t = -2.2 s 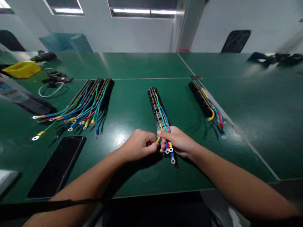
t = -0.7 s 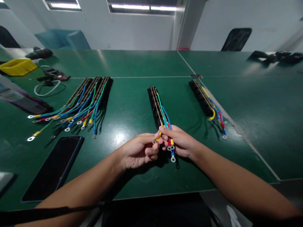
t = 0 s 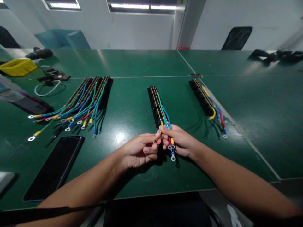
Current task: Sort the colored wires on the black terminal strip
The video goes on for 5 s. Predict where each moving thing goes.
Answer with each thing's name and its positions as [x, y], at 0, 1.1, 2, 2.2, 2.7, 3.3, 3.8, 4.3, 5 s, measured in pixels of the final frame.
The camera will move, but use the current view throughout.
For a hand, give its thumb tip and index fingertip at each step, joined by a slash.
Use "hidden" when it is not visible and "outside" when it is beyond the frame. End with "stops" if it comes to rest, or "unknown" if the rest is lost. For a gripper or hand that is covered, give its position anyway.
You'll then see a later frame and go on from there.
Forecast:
left hand: [160, 134]/[164, 141] [161, 134]/[164, 142] [161, 134]/[164, 142] [161, 133]/[164, 143] [161, 133]/[164, 143] [161, 133]/[165, 142] [161, 137]/[156, 145] [161, 141]/[154, 143] [158, 143]/[154, 146]

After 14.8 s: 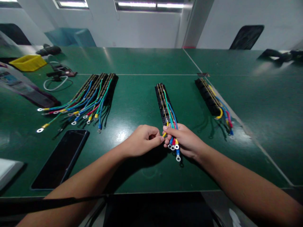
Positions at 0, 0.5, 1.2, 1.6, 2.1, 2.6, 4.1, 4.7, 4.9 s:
left hand: [164, 138]/[154, 145] [164, 139]/[155, 146] [164, 141]/[158, 146] [164, 140]/[158, 147] [164, 141]/[158, 147] [165, 140]/[159, 147] [165, 138]/[164, 133] [167, 137]/[165, 142] [166, 138]/[167, 138]
right hand: [162, 127]/[164, 132] [163, 128]/[165, 133] [162, 127]/[166, 133] [162, 127]/[166, 134] [162, 128]/[165, 133] [162, 128]/[165, 133] [162, 127]/[165, 131] [159, 133]/[164, 138] [160, 131]/[164, 136]

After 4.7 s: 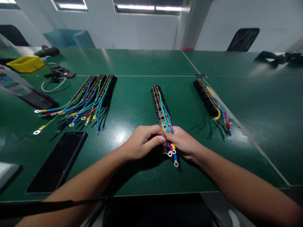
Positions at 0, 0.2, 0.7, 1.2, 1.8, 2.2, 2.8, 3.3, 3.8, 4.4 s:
left hand: [165, 138]/[164, 144] [164, 139]/[165, 139] [165, 139]/[162, 143] [166, 137]/[164, 144] [165, 138]/[162, 144] [166, 140]/[163, 146] [166, 138]/[163, 145] [162, 137]/[159, 140] [164, 145]/[165, 150] [163, 145]/[161, 149]
right hand: [157, 134]/[162, 139] [158, 132]/[162, 137] [157, 133]/[162, 139] [157, 136]/[159, 141] [156, 136]/[161, 144] [156, 138]/[160, 145] [156, 138]/[161, 145] [159, 131]/[162, 138] [161, 129]/[165, 137] [161, 128]/[165, 135]

